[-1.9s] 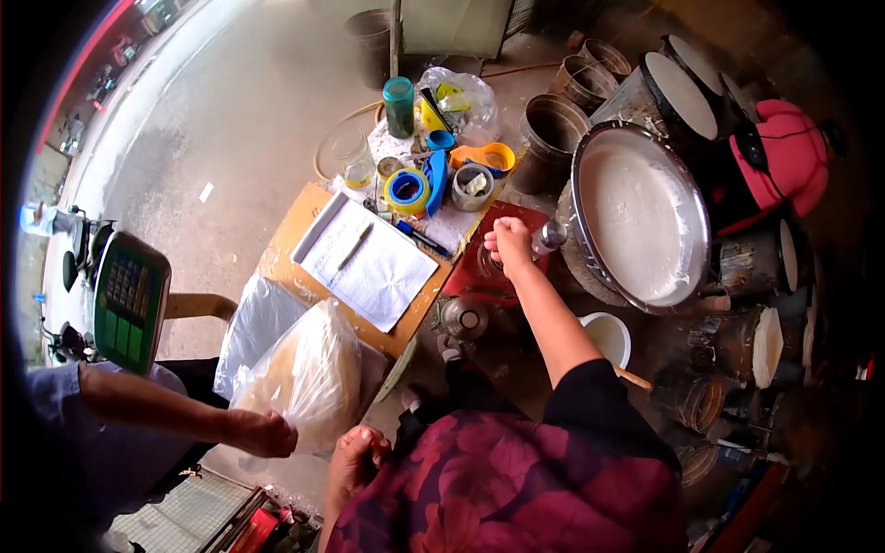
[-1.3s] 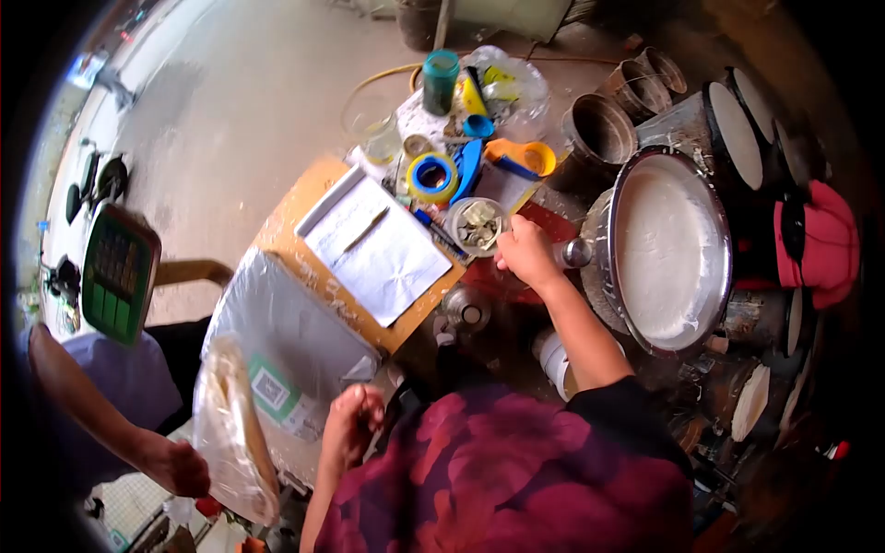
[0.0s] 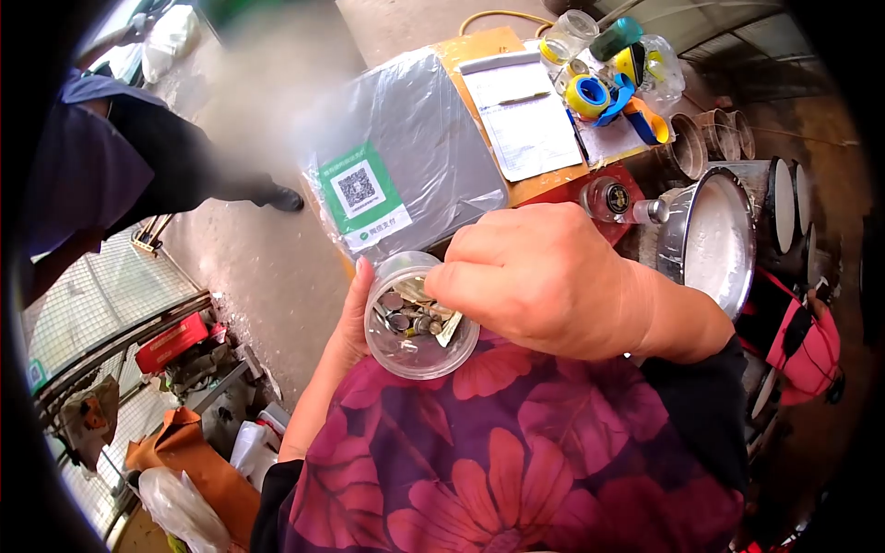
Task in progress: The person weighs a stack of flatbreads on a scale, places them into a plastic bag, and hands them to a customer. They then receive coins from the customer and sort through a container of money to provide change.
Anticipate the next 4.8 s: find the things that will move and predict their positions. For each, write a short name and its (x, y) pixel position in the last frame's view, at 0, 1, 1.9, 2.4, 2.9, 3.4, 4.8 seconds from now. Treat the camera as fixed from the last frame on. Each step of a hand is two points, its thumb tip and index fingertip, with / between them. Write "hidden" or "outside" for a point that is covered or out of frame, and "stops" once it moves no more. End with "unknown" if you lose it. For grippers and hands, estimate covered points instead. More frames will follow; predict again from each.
clear plastic coin jar: (420, 315) (431, 304) (412, 297) (421, 285) (424, 282) (400, 268) (366, 303)
left hand: (355, 253)/(423, 259) (401, 260)/(451, 284) (395, 251)/(440, 293) (403, 244)/(437, 293) (406, 244)/(434, 291) (364, 227)/(418, 255) (309, 234)/(382, 236)
right hand: (474, 296)/(466, 284) (432, 340)/(429, 320) (406, 331)/(424, 312) (411, 311)/(413, 290) (426, 301)/(418, 286) (407, 281)/(412, 271) (356, 285)/(358, 275)

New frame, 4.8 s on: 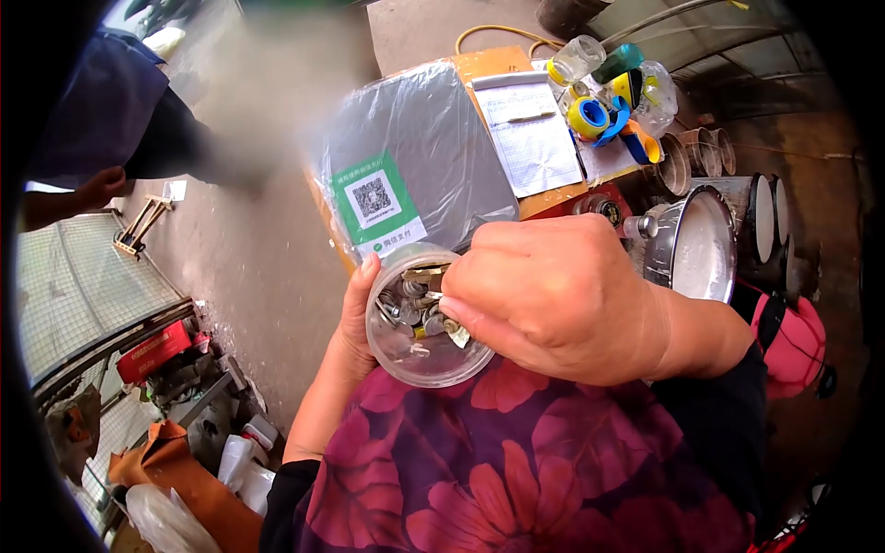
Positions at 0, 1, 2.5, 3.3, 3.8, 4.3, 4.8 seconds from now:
clear plastic coin jar: (426, 317) (473, 327) (449, 323) (441, 305) (429, 290) (421, 298) (441, 296)
pale folded banknote: (455, 330) (474, 322) (499, 196) (478, 256) hidden hidden hidden
left hand: (366, 244)/(432, 249) (422, 252)/(474, 252) (396, 265)/(453, 270) (393, 251)/(442, 255) (399, 250)/(445, 252) (403, 259)/(446, 269) (423, 261)/(466, 274)
right hand: (466, 300)/(472, 290) (544, 273)/(538, 256) (506, 186)/(504, 190) (496, 249)/(493, 242) (453, 309)/(441, 299) (436, 323)/(434, 307) (455, 324)/(455, 313)

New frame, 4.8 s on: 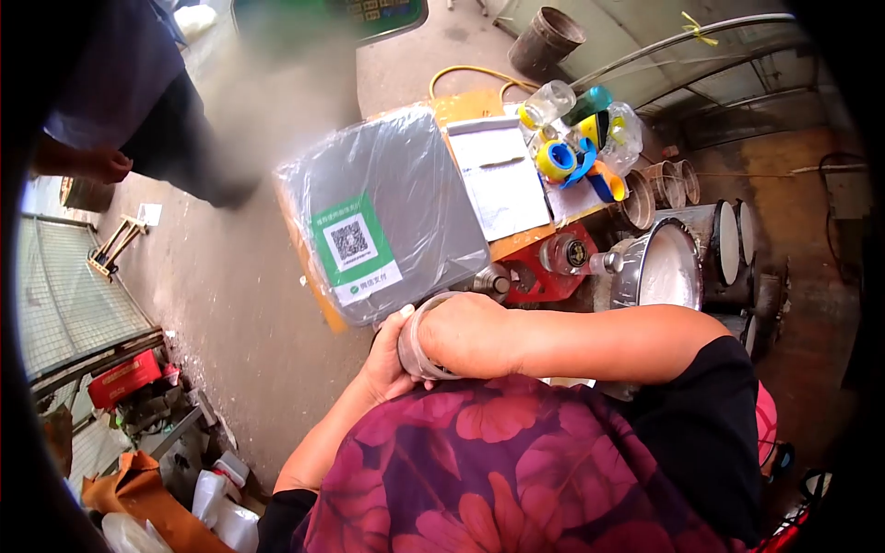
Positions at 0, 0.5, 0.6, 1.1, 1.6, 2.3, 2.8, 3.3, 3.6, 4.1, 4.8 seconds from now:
clear plastic coin jar: (422, 339) (427, 320) (431, 309) (399, 300) (399, 320) (421, 322) (410, 319) (398, 308) (382, 300) (387, 304) (396, 315)
pale folded banknote: hidden hidden hidden (453, 292) (446, 280) (443, 272) (428, 266) (418, 264) (411, 263) (414, 255) hidden
silver coin: hidden hidden (463, 304) (479, 259) (474, 255) hidden hidden hidden hidden hidden hidden
left hand: (405, 305)/(445, 317) (385, 279)/(432, 277) (374, 273)/(421, 269) (363, 271)/(403, 263) (364, 279)/(399, 275) (364, 276)/(415, 274) (358, 276)/(400, 270) (351, 273)/(392, 263) (347, 271)/(388, 265) (338, 269)/(379, 251) (342, 268)/(385, 256)
right hand: (438, 364)/(438, 354) (463, 342)/(455, 326) (472, 292)/(475, 286) (492, 247)/(490, 258) (482, 247)/(481, 252) (456, 272)/(460, 278) (444, 272)/(448, 280) (440, 325)/(422, 308) (412, 334)/(402, 321) (469, 244)/(457, 228) (418, 280)/(403, 262)

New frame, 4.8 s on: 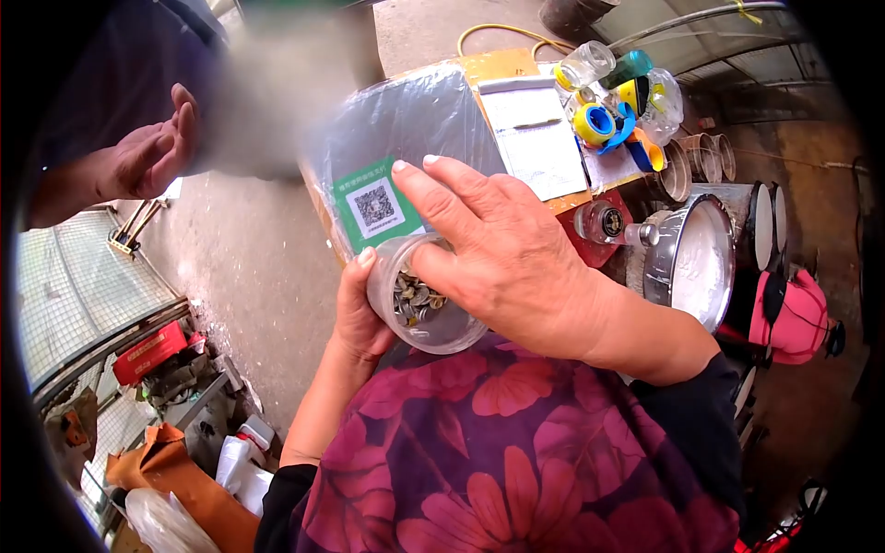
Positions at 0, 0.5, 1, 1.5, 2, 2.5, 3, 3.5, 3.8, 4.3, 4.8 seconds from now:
clear plastic coin jar: (422, 294) (418, 293) (421, 294) (445, 294) (436, 318) (433, 348) (409, 358) (397, 368) (381, 360) (385, 367) (380, 343)
pale folded banknote: hidden hidden (420, 232) (452, 234) (462, 243) (441, 253) (402, 260) (387, 255) (384, 249) (371, 245) (369, 235)
small tightly folded banknote: (406, 265) (403, 277) (478, 203) (519, 165) stops
left hand: (362, 245)/(411, 228) (357, 252)/(403, 234) (359, 258)/(407, 245) (368, 263)/(423, 242) (364, 292)/(418, 253) (327, 299)/(405, 266) (285, 324)/(380, 276) (270, 339)/(375, 266) (266, 322)/(370, 259) (253, 328)/(350, 258) (251, 306)/(344, 253)
right hand: (447, 263)/(430, 242) (457, 254)/(448, 243) (526, 162)/(528, 148) (565, 281)/(549, 250) (507, 350)/(485, 260) (508, 380)/(477, 286) (496, 392)/(444, 301) (487, 400)/(438, 307) (471, 397)/(424, 303) (479, 412)/(421, 305) (469, 385)/(416, 286)

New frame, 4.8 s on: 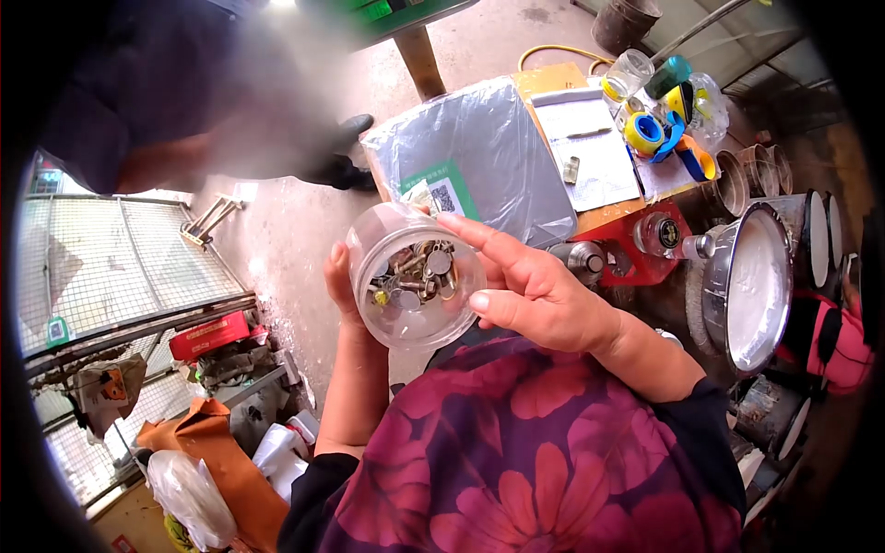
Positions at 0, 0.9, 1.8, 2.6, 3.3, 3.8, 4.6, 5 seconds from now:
clear plastic coin jar: (415, 278) (444, 282) (469, 304) (466, 302) (451, 305) (475, 305) (473, 201) (418, 255)
pale folded banknote: (418, 198) hidden hidden hidden hidden (486, 244) (488, 185) (418, 249)
silver coin: hidden hidden hidden (412, 218) (327, 172) hidden hidden hidden
left hand: (313, 246)/(396, 211) (403, 259)/(444, 240) (435, 278)/(472, 265) (411, 274)/(451, 262) (385, 279)/(439, 264) (417, 258)/(470, 249) (421, 181)/(466, 171) (368, 242)/(404, 220)
right hand: (482, 307)/(445, 222) (461, 300)/(453, 284) (483, 323)/(480, 313) (427, 198)/(442, 213) (387, 138)/(403, 150) (492, 243)/(490, 253) (514, 181)/(519, 173) (533, 205)/(534, 201)

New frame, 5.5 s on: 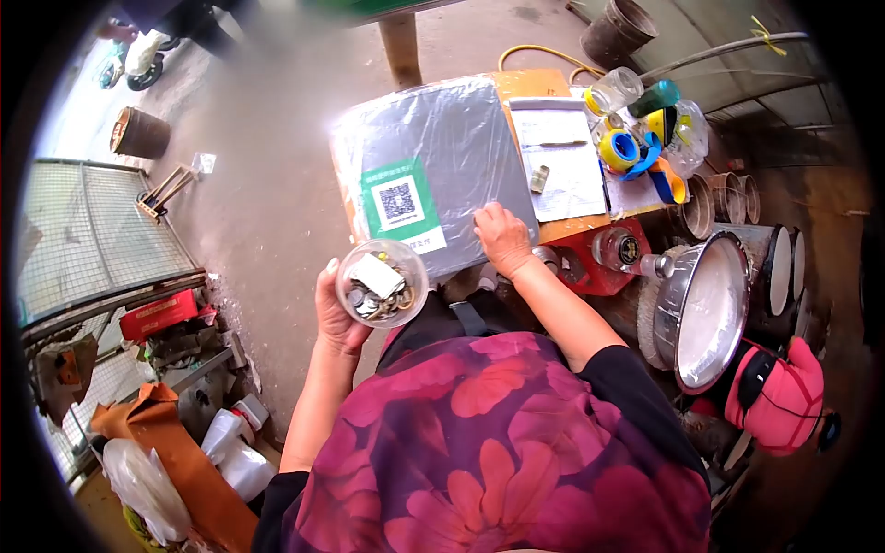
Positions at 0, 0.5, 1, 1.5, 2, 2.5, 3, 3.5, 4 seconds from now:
clear plastic coin jar: (382, 283) (400, 278) (410, 294) (442, 277) (458, 256) (572, 262) (637, 234) (663, 192) (658, 186)
pale folded banknote: (376, 275) (396, 270) (404, 278) (433, 265) (452, 247) hidden hidden hidden hidden
silver coin: (467, 232) (440, 249) hidden hidden hidden hidden hidden hidden hidden
left hand: (329, 259)/(368, 249) (351, 249)/(390, 243) (361, 261)/(399, 256) (387, 246)/(424, 241) (414, 220)/(445, 220) (558, 215)/(566, 235) (583, 202)/(597, 239) (572, 210)/(589, 241) (555, 170)/(599, 197)
right hand: (477, 228)/(482, 221) (468, 227)/(469, 220) (546, 197)/(553, 172) (551, 173)/(550, 169) (560, 218)/(562, 197) (629, 263)/(606, 249) (655, 249)/(645, 240) (667, 204)/(663, 203) (666, 204)/(654, 209)

